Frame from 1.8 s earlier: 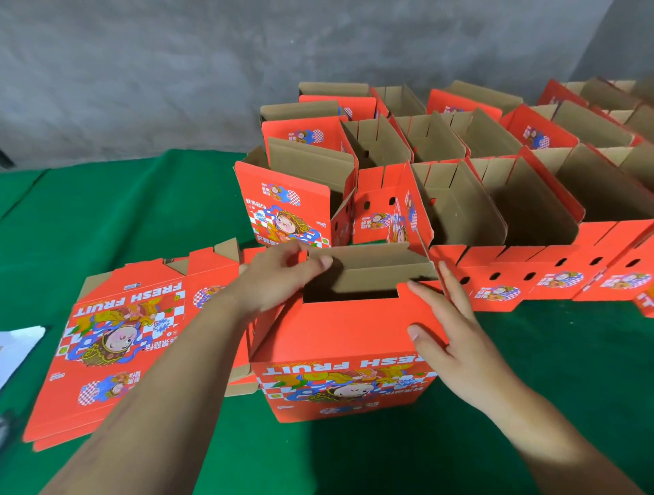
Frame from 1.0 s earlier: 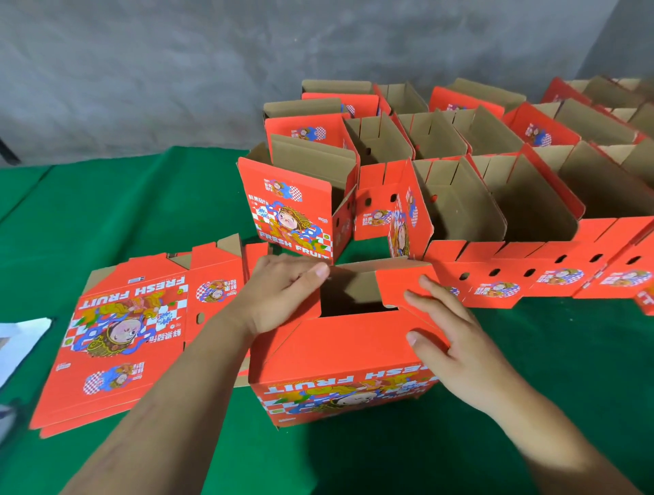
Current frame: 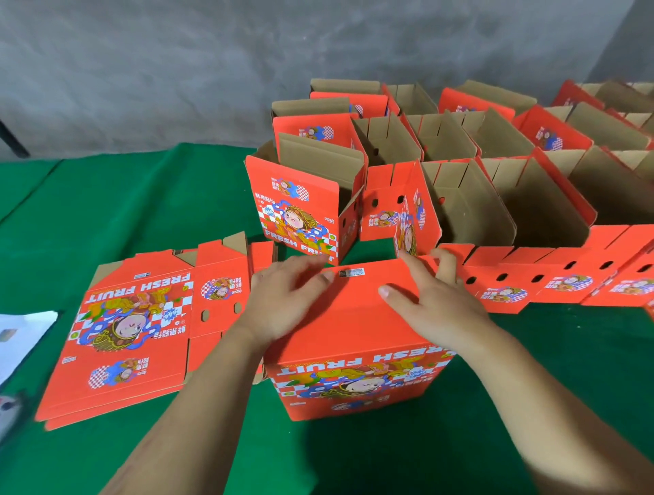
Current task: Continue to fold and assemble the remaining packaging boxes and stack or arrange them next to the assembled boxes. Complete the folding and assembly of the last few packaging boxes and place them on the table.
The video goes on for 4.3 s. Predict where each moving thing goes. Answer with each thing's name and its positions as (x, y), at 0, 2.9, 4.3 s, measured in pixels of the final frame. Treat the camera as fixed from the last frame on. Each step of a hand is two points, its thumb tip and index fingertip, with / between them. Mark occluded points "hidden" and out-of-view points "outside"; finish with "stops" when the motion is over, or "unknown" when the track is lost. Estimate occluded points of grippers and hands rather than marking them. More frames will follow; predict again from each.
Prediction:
orange fruit packaging box: (356, 337) hidden (204, 117)
orange fruit packaging box: (148, 327) (148, 327) (229, 333)

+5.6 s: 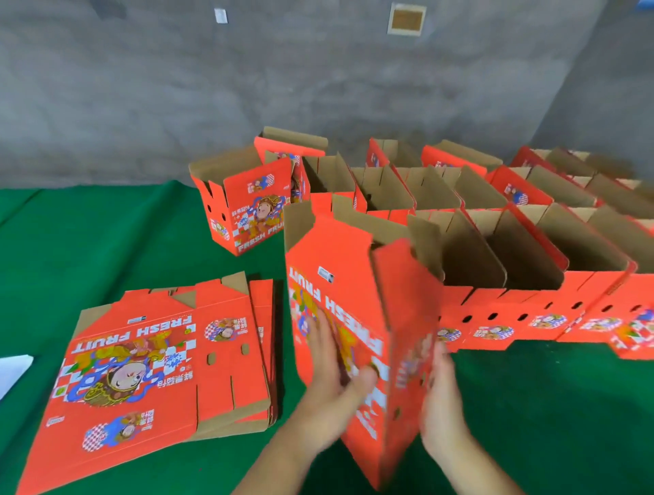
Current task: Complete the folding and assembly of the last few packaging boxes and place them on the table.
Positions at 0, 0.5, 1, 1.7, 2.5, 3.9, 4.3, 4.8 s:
orange fruit packaging box: (363, 332) (334, 343) (343, 338) (325, 362) (335, 353) (377, 351) (374, 353) (376, 360)
left hand: (375, 367)/(319, 309) (312, 350)/(312, 327) (273, 328)/(283, 312) (292, 349)/(287, 324) (274, 323)/(271, 320) (301, 324)/(293, 328) (317, 328)/(289, 268) (340, 324)/(354, 281)
right hand: (431, 338)/(400, 331) (412, 353)/(397, 340) (444, 281)/(401, 288) (407, 310)/(413, 301) (456, 302)/(428, 310) (484, 320)/(452, 322) (443, 343)/(471, 300) (451, 342)/(459, 298)

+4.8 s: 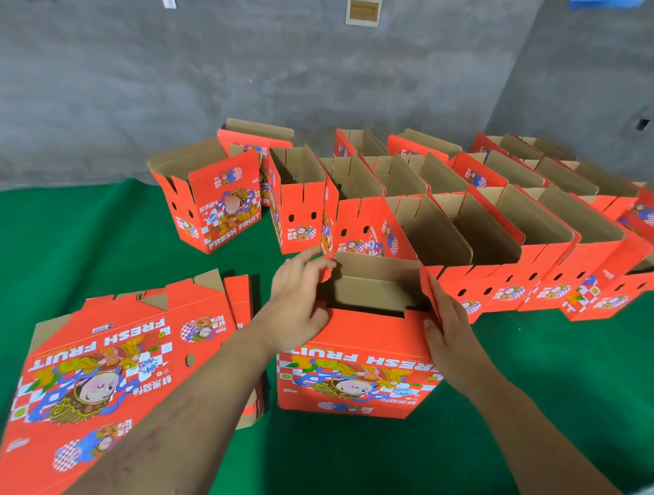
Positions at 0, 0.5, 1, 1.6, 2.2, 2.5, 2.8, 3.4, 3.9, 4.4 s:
orange fruit packaging box: (360, 342) (359, 332) (357, 330) (358, 363) (365, 364) (352, 309) (343, 288) (323, 280) (304, 227) (307, 217)
left hand: (322, 310)/(334, 267) (346, 276)/(349, 263) (338, 277)/(335, 241) (335, 306)/(339, 302) (296, 291)/(299, 309) (262, 315)/(255, 267) (261, 318)/(240, 268) (308, 328)/(297, 305) (290, 258)/(281, 247) (296, 253)/(293, 243)
right hand: (428, 318)/(433, 275) (423, 316)/(430, 274) (404, 328)/(408, 295) (389, 300)/(402, 294) (408, 287)/(416, 283) (433, 281)/(405, 288) (408, 308)/(397, 299) (347, 348)/(356, 311) (309, 267)/(340, 242) (311, 264)/(338, 240)

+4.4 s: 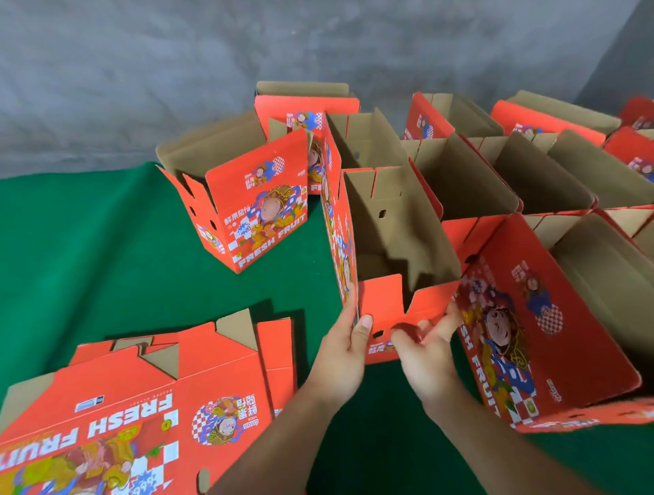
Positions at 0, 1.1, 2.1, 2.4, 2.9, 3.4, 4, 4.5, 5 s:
orange fruit packaging box: (393, 260) (412, 253) (455, 219) (455, 199) (465, 202) stops
orange fruit packaging box: (133, 434) (133, 434) (133, 434) (133, 434) (143, 451) (245, 435) (412, 447) (465, 486) (427, 401)
left hand: (369, 315)/(360, 289) (378, 306)/(382, 283) (411, 254)/(415, 233) (403, 293)/(396, 271) (269, 381)/(251, 347) outside/(365, 443) outside outside outside
right hand: (392, 331)/(437, 290) (389, 304)/(460, 283) (435, 263)/(494, 249) (450, 228)/(501, 214) (322, 375)/(327, 356) (372, 442)/(356, 455) outside outside outside

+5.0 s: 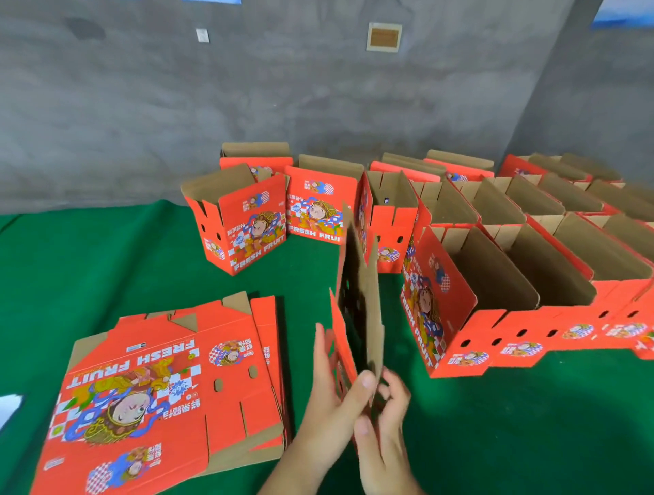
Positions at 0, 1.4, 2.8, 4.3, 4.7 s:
orange fruit packaging box: (358, 322) (371, 362) (382, 369) (377, 377) (387, 381)
left hand: (381, 375)/(328, 325) (322, 362)/(308, 328) (303, 339)/(325, 292) (353, 333)/(332, 306) (316, 310)/(314, 320)
right hand: (358, 413)/(381, 363) (457, 313)/(449, 311) (450, 352)/(456, 308) (406, 343)/(440, 310) (446, 309)/(442, 319)

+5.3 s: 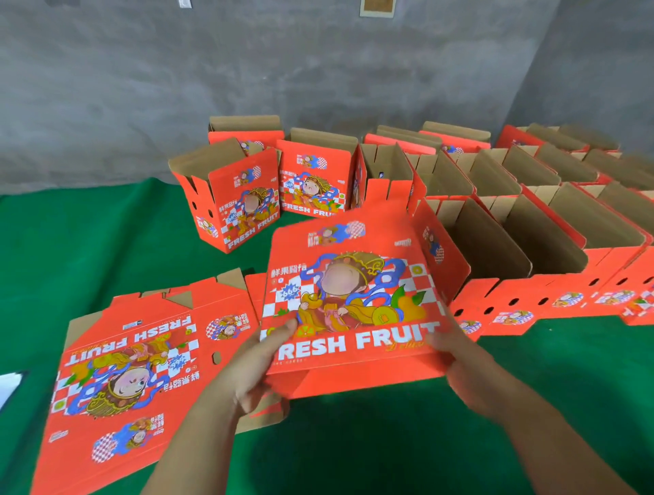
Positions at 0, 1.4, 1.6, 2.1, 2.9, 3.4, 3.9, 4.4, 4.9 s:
orange fruit packaging box: (356, 301) (417, 230) (428, 219) (417, 210) (446, 256) stops
orange fruit packaging box: (148, 378) (148, 378) (148, 378) (148, 378) (204, 381) (329, 357) (358, 312) (356, 314) (343, 306)
left hand: (303, 324)/(304, 326) (418, 301)/(397, 295) (435, 290)/(418, 290) (405, 298)/(412, 292) (279, 376)/(259, 349) (260, 360)/(239, 346) (257, 325)/(249, 324) (344, 345)/(304, 303) (298, 341)/(285, 312)
right hand: (414, 342)/(409, 302) (409, 335)/(442, 321) (404, 322)/(426, 310) (396, 300)/(409, 301) (270, 347)/(291, 335) (397, 336)/(392, 363) (433, 309)/(411, 319) (403, 296)/(378, 306) (359, 379)/(360, 362)

